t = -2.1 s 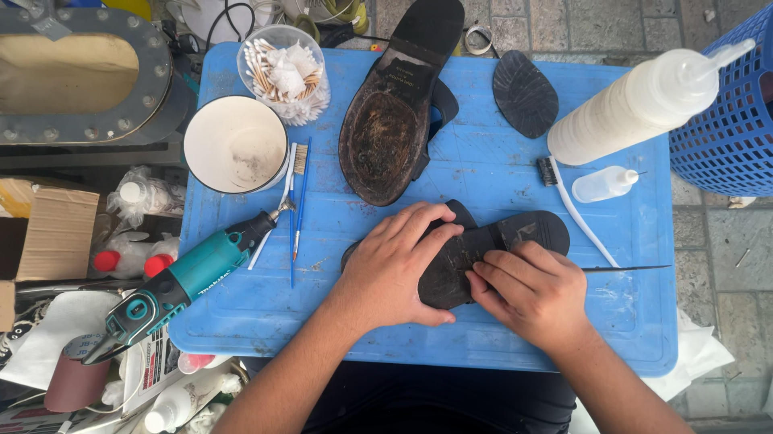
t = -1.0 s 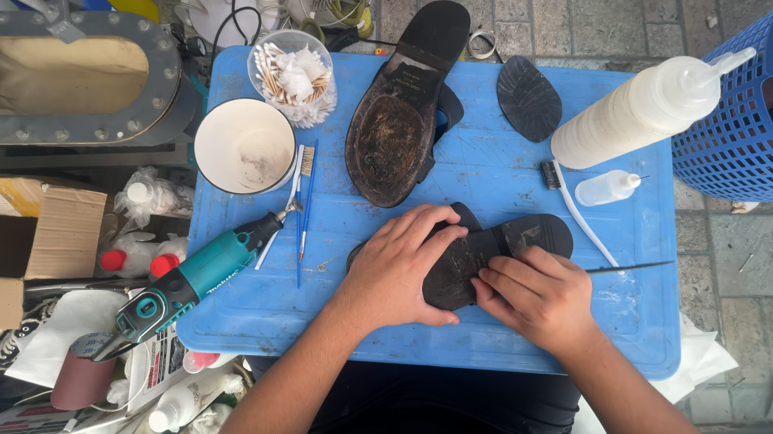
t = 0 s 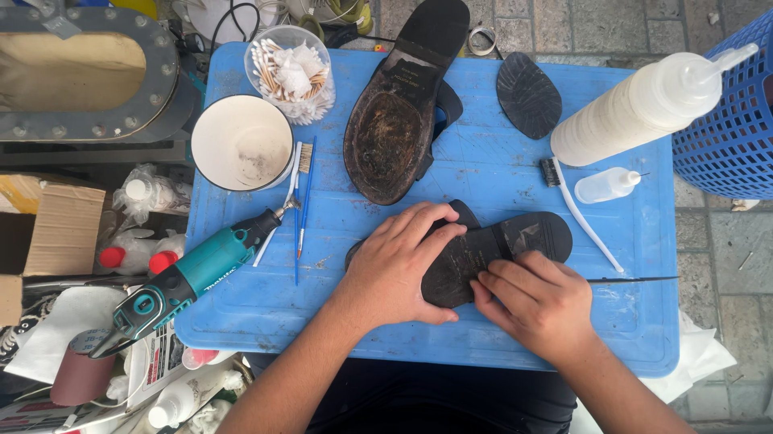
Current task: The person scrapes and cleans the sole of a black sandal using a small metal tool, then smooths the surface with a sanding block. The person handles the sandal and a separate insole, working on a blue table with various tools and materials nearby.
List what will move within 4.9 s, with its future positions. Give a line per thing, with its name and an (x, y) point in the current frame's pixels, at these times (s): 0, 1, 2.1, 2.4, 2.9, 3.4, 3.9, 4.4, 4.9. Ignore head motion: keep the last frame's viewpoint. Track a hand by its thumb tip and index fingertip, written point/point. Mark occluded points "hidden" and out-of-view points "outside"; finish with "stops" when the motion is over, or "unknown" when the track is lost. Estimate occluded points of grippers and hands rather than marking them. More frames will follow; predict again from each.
thin metal scraping knife: (575, 280) (567, 256) (564, 251) (563, 252) (568, 255) (576, 261) (572, 255) (569, 256) (561, 258)
left hand: (450, 319)/(459, 229) (449, 319)/(457, 228) (449, 320)/(459, 228) (449, 320)/(459, 228) (450, 322)/(459, 228) (454, 319)/(463, 224) (469, 319)/(460, 302) (465, 302)/(442, 254) (453, 328)/(463, 288)
right hand: (478, 282)/(485, 277) (472, 264)/(478, 257) (470, 260)/(477, 253) (471, 263)/(477, 256) (473, 269)/(479, 263) (480, 284)/(486, 278) (502, 253)/(506, 247) (505, 253)/(512, 245) (508, 254)/(513, 244)

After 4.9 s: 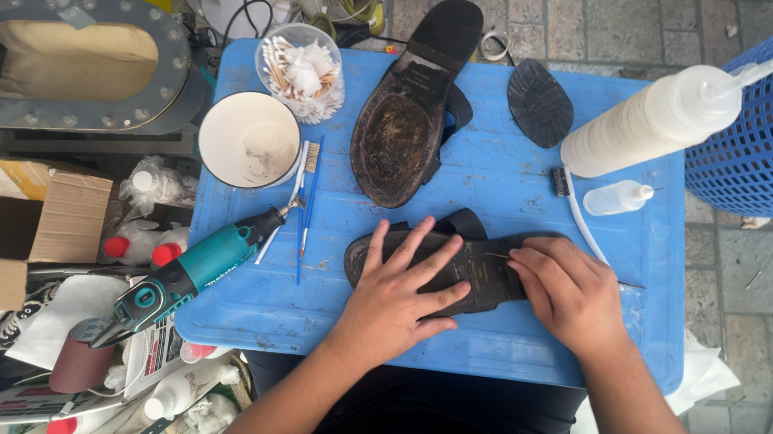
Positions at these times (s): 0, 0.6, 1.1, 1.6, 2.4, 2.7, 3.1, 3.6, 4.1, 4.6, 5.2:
black sandal with dark sole and scuffed heel: (459, 271) (448, 273) (436, 285) (432, 303) stops
thin metal scraping knife: (566, 270) (540, 247) (549, 259) (582, 239) (582, 251) (579, 253) (582, 257) (583, 262) (584, 267) (584, 260) (583, 273)
left hand: (453, 334)/(466, 294) (412, 265)/(357, 215) (407, 238)/(394, 190) (464, 236)/(462, 184) (467, 237)/(464, 189) stops
right hand: (512, 263)/(519, 253) (484, 246)/(493, 237) (492, 263)/(498, 252) (496, 240)/(503, 232) (491, 238)/(499, 235) (489, 241)/(497, 238) (488, 245)/(498, 242) (488, 257)/(497, 251) (488, 257)/(498, 253) (489, 248)/(499, 245) (490, 257)/(498, 253)

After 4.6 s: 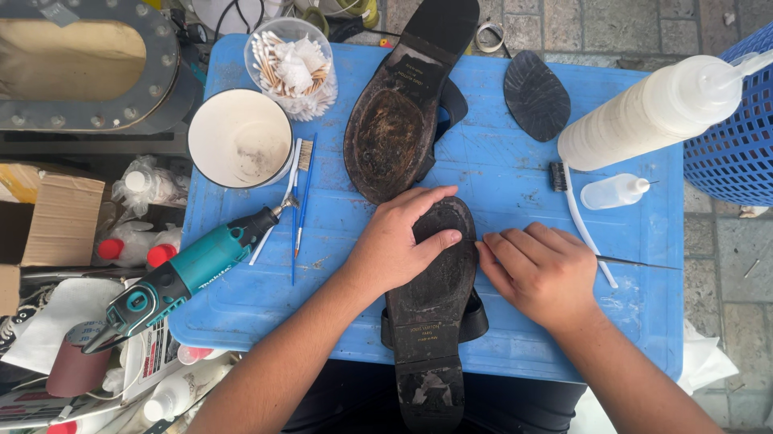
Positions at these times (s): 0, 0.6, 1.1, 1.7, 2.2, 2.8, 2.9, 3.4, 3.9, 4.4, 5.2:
thin metal scraping knife: (579, 254) (577, 267) (574, 278) (575, 282) (577, 290) (577, 299) (577, 297) (581, 301) (576, 298) (579, 299) (573, 298)
right hand: (483, 244)/(493, 242) (484, 254)/(491, 249) (482, 266)/(489, 261) (481, 267)/(488, 262) (482, 271)/(490, 268) (482, 284)/(488, 278) (483, 280)/(489, 274) (487, 282)/(493, 276) (485, 286)/(489, 280) (485, 283)/(490, 277) (481, 298)/(485, 288)

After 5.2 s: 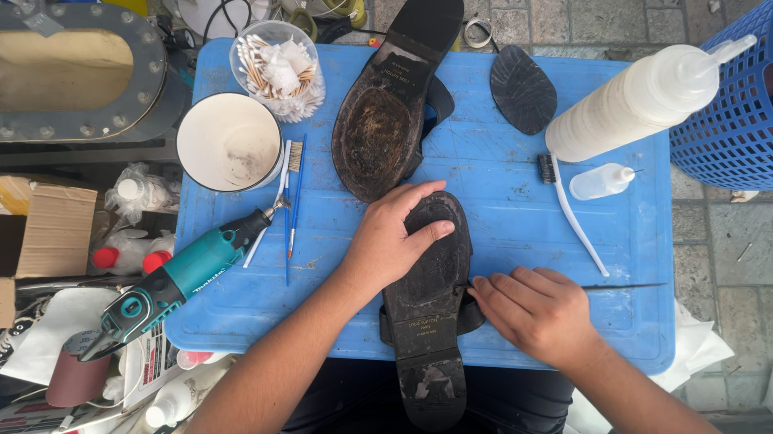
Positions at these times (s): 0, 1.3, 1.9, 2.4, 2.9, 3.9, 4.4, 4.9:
black sandal with dark sole and scuffed heel: (428, 304) (426, 300) (427, 304) (427, 303) (424, 304) (440, 286) stops
thin metal scraping knife: (565, 287) (562, 270) (558, 251) (557, 246) (545, 255) (558, 273) (562, 274) (557, 278)
left hand: (453, 226)/(444, 184) (454, 224)/(444, 182) (444, 240)/(442, 191) (457, 315)/(451, 306) (376, 259)/(365, 257) (420, 252)/(404, 216) stops
right hand: (475, 291)/(479, 281) (477, 293)/(478, 282) (494, 249)/(503, 241) (495, 245)/(502, 237) (482, 280)/(477, 262) (502, 306)/(482, 287) (501, 295)/(484, 285) (505, 302)/(485, 293)

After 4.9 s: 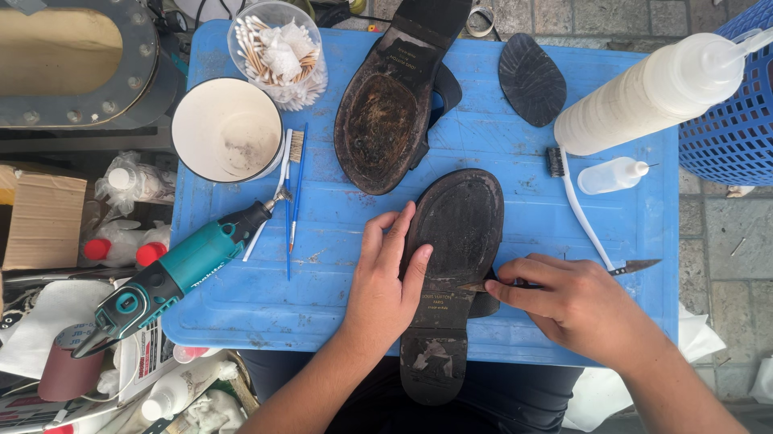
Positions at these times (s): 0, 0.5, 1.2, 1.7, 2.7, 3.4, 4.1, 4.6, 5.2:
black sandal with dark sole and scuffed heel: (447, 282) (445, 282) (451, 277) (424, 257) (425, 253) (425, 254) (433, 251) stops
thin metal scraping knife: (568, 277) (563, 277) (586, 253) (561, 248) (552, 239) (554, 243) (562, 254) stops
left hand: (431, 251)/(411, 205) (428, 249)/(409, 204) (477, 344)/(415, 247) (399, 283)/(456, 206) (401, 296)/(430, 214) stops
right hand: (513, 301)/(493, 292) (518, 302)/(487, 281) (511, 269)/(517, 255) (489, 254)/(496, 246) (449, 255)/(458, 251) (449, 255)/(460, 253) (453, 259)/(467, 257) stops

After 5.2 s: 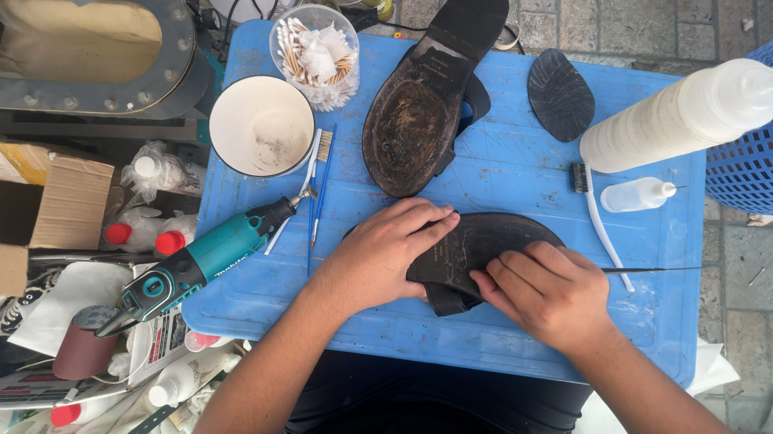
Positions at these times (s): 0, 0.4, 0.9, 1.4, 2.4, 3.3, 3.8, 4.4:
left hand: (425, 299)/(456, 218) (427, 298)/(458, 219) (427, 300)/(459, 219) (427, 299)/(459, 219) (427, 302)/(461, 221) (424, 306)/(462, 226) (432, 324)/(462, 284) (496, 368)/(475, 287)
right hand: (478, 269)/(492, 266) (482, 264)/(497, 263) (482, 268)/(496, 265) (481, 263)/(497, 260) (481, 260)/(495, 257) (482, 267)/(493, 266) (544, 251)/(550, 250) (541, 252)/(546, 246)

